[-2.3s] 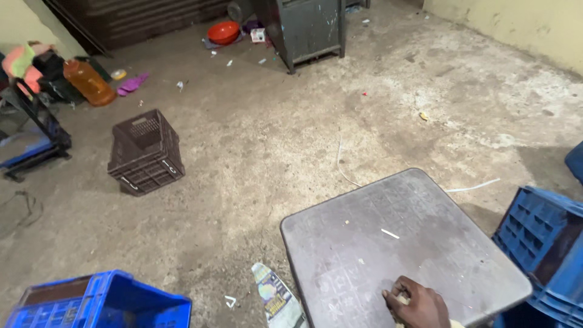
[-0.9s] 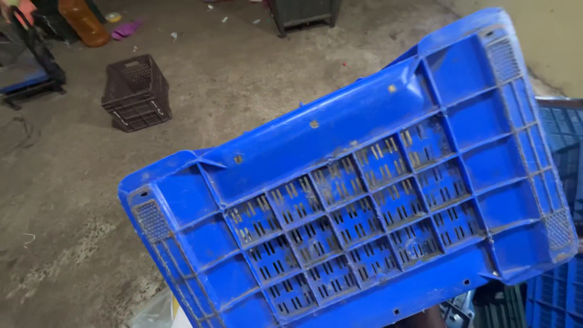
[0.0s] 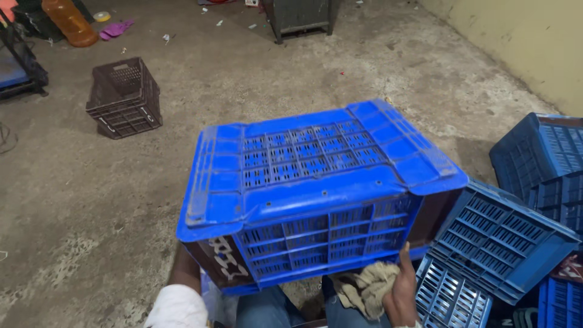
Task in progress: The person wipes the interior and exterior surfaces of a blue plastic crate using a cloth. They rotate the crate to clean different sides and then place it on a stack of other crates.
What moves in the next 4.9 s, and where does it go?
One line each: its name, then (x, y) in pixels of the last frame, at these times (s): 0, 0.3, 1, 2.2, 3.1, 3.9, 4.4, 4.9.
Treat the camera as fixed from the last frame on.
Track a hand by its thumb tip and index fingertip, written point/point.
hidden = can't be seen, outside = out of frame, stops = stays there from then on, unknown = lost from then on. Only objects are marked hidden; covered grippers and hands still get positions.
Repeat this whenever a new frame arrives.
bright blue plastic crate: (319, 191) (314, 174) (319, 213) (317, 189) (317, 189) (320, 193) (327, 185) (322, 192)
beige cloth: (366, 287) (363, 273) (353, 327) (328, 173) (330, 161) (273, 157) (250, 140) (247, 166)
left hand: (212, 187)/(227, 187) (175, 187)/(191, 173) (300, 300)/(263, 251) (242, 181)/(222, 162) (241, 186)/(222, 167) (208, 168)/(195, 165) (219, 171)/(197, 170) (188, 180)/(193, 168)
right hand: (406, 245)/(387, 238) (399, 217)/(384, 210) (363, 223)/(354, 207) (346, 146)/(348, 133) (282, 180)/(297, 154) (241, 163)/(246, 140) (218, 136)/(230, 125) (225, 194)/(219, 166)

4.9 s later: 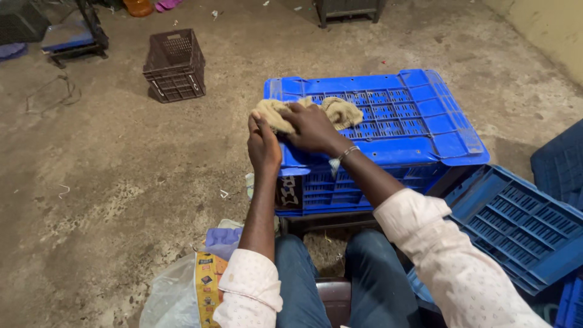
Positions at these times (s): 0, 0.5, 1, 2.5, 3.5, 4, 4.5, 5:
beige cloth: (305, 114) (310, 112) (305, 93) (455, 146) (314, 89) (379, 90) (377, 85) (312, 83)
left hand: (259, 114)/(257, 111) (267, 116)/(257, 114) (266, 115)/(269, 119) (280, 115)/(276, 122) (278, 113)/(271, 118) (282, 122)/(270, 120) stops
right hand: (284, 134)/(280, 112) (286, 125)/(288, 115) (284, 88)/(286, 90) (431, 152)/(429, 138) (293, 61)/(299, 49) (373, 71)/(379, 51) (359, 79)/(372, 59) (301, 89)/(293, 67)

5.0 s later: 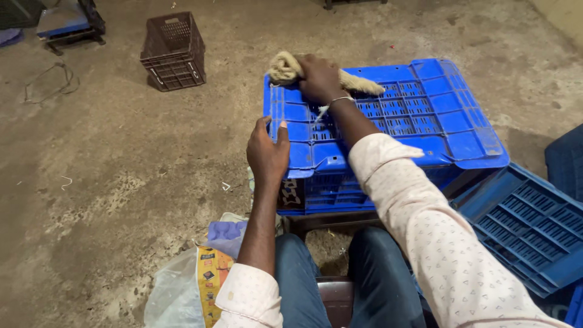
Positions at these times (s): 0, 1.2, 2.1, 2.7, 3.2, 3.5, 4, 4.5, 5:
bright blue plastic crate: (381, 137) (379, 141) (372, 143) (373, 142) (376, 141) (376, 142) (374, 143) stops
beige cloth: (314, 75) (357, 75) (461, 115) (432, 81) (443, 131) (402, 158) (459, 134) (326, 150) (397, 119)
left hand: (284, 125)/(268, 119) (283, 123)/(269, 119) (293, 134)/(271, 122) stops
right hand: (302, 82)/(293, 58) (336, 82)/(336, 62) (445, 135)/(475, 107) (431, 86)/(438, 73) (431, 146)/(448, 123) (398, 175)/(407, 145) (449, 152)/(461, 124) (340, 168)/(328, 141) (404, 128)/(403, 108)

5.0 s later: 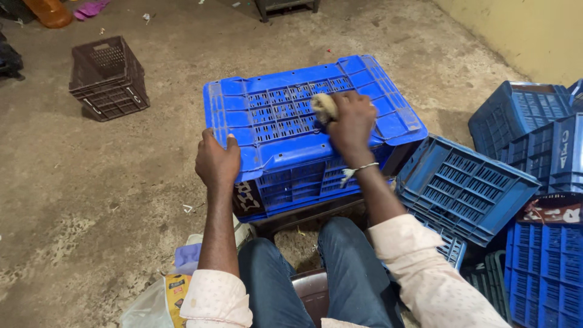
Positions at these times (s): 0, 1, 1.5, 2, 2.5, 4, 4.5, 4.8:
beige cloth: (328, 109) (356, 104) (284, 124) (384, 89) (292, 105) (310, 98) (359, 77) (320, 92)
right hand: (336, 117)/(331, 99) (362, 117)/(357, 95) (269, 147)/(243, 130) (402, 102)/(393, 86) (273, 127)/(262, 101) (304, 123)/(290, 102) (344, 84)/(361, 75) (291, 110)/(297, 102)

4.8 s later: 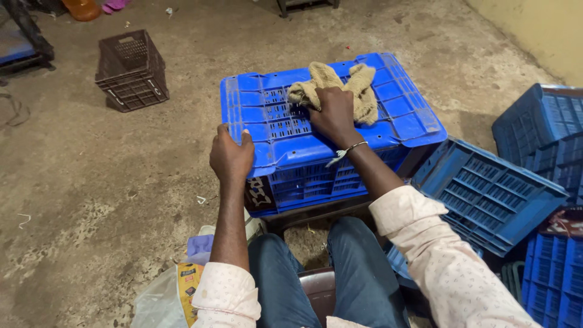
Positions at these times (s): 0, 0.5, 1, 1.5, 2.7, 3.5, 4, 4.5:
beige cloth: (337, 91) (326, 96) (415, 48) (318, 91) (289, 92) (310, 79) (300, 82) (385, 48)
right hand: (306, 108)/(313, 101) (315, 120)/(309, 104) (400, 49)/(412, 51) (276, 100)/(281, 96) (285, 108)/(271, 88) (295, 84)/(297, 83) (297, 97)/(306, 84) (416, 39)/(436, 13)

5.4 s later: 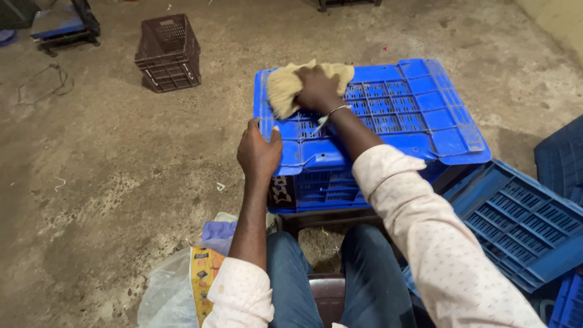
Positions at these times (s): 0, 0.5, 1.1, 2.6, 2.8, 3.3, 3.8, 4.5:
beige cloth: (302, 86) (404, 68) (338, 84) (544, 130) (445, 142) (342, 143) (304, 94) (330, 128)
left hand: (275, 130)/(255, 120) (275, 131)/(258, 122) (303, 120)/(290, 106) (304, 120)/(291, 105) (302, 119)/(290, 105) (248, 99)/(256, 91) (243, 100)/(249, 88) (240, 102)/(225, 98)
right hand: (297, 99)/(294, 70) (407, 77)/(414, 63) (323, 110)/(318, 87) (537, 130)/(536, 111) (400, 141)/(419, 116) (302, 169)/(308, 134) (263, 91)/(283, 66) (347, 169)/(335, 137)

